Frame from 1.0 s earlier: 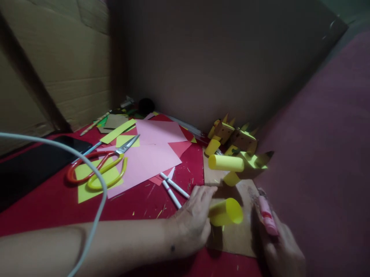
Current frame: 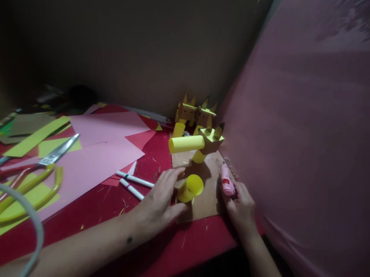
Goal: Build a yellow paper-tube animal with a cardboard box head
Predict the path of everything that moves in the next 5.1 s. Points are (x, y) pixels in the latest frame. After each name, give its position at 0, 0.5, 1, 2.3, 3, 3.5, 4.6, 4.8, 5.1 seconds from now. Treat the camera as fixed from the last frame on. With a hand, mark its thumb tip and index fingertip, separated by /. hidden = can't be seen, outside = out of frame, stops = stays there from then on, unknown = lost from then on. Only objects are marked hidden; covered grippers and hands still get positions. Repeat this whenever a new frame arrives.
pink hot glue gun: (227, 181) (227, 184) (240, 196) (225, 191) stops
short yellow paper tube: (191, 189) (192, 188) (191, 186) (188, 175) (187, 166) (182, 159) stops
left hand: (183, 201)/(187, 172) (199, 203)/(198, 179) (198, 201)/(196, 186) (194, 192)/(193, 174) (190, 180)/(190, 161) (187, 171)/(184, 158) (188, 163)/(189, 163) (192, 167)/(189, 163) (196, 168)/(191, 160)
right hand: (225, 187)/(226, 184) (227, 191)/(226, 189) (232, 203)/(227, 194) (231, 182)/(232, 167) (190, 153)/(181, 133) (198, 147)/(183, 132) (192, 154)/(180, 134) stops

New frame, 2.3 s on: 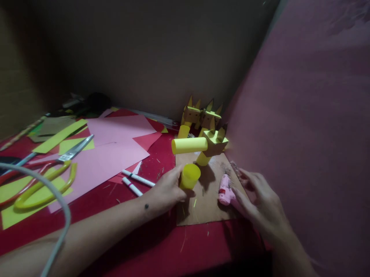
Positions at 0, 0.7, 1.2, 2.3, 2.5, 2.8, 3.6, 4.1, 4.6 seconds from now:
short yellow paper tube: (189, 177) (189, 168) (185, 161) (185, 158) (186, 159) (186, 161) (188, 161) (187, 163) (189, 161)
left hand: (194, 194)/(194, 176) (192, 182)/(193, 163) (189, 173)/(187, 159) (190, 165)/(191, 165) (194, 169)/(192, 165) (198, 170)/(194, 162) (194, 169)/(189, 162) (193, 167)/(187, 162) (191, 174)/(189, 158)
right hand: (235, 187)/(236, 171) (193, 154)/(184, 134) (201, 149)/(186, 134) (195, 156)/(183, 136) (194, 156)/(183, 135) (193, 157)/(183, 137) (192, 160)/(183, 136) (197, 161)/(186, 133) (237, 156)/(242, 147)

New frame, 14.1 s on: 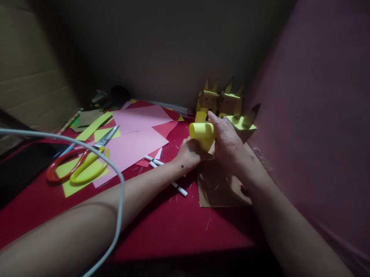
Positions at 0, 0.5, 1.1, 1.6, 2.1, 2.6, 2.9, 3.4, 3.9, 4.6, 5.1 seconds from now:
short yellow paper tube: (206, 144) (205, 144) (203, 145) (205, 147) (205, 147) (206, 146) (205, 146) (203, 145) (199, 139) (185, 136) (188, 144)
cardboard box head with yellow tubes attached: (227, 129) (228, 129) (228, 129) (228, 129) (232, 131) (232, 133) (232, 131) (234, 134) (227, 126) (249, 117) (317, 77)
left hand: (214, 156)/(207, 147) (207, 154)/(204, 151) (206, 155)/(206, 154) (210, 156)/(208, 151) (207, 157)/(207, 150) (209, 154)/(207, 149) (209, 154)/(206, 148) (205, 153)/(203, 144) (202, 152)/(201, 145) (192, 138)/(187, 135) unknown
right hand: (217, 136)/(205, 112) (219, 135)/(206, 112) (220, 136)/(203, 120) (220, 139)/(205, 123) (220, 140)/(205, 121) (220, 142)/(205, 124) (221, 140)/(204, 120) (248, 145)/(270, 113) (240, 136)/(246, 115) (265, 122)/(253, 123) (338, 100)/(312, 99)

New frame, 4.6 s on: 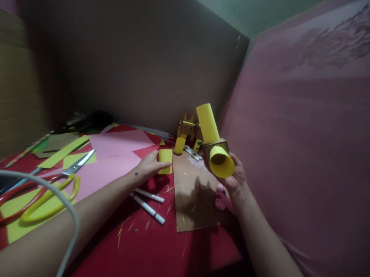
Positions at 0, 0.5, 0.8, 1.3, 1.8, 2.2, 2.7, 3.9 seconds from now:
pink hot glue gun: (223, 199) (223, 199) (211, 193) (193, 182) (166, 156) (145, 135) (146, 150) (150, 153)
short yellow paper tube: (165, 161) (168, 169) stops
cardboard box head with yellow tubes attached: (215, 146) (245, 127) (250, 132) (249, 133) (220, 142) (204, 146) (198, 158) (193, 163)
right hand: (225, 150)/(218, 151) (258, 140)/(246, 138) (268, 147)/(258, 143) (264, 148)/(257, 143) (231, 148)/(224, 142) (213, 152)/(208, 148) (210, 159)/(205, 155) (206, 164)/(208, 161)

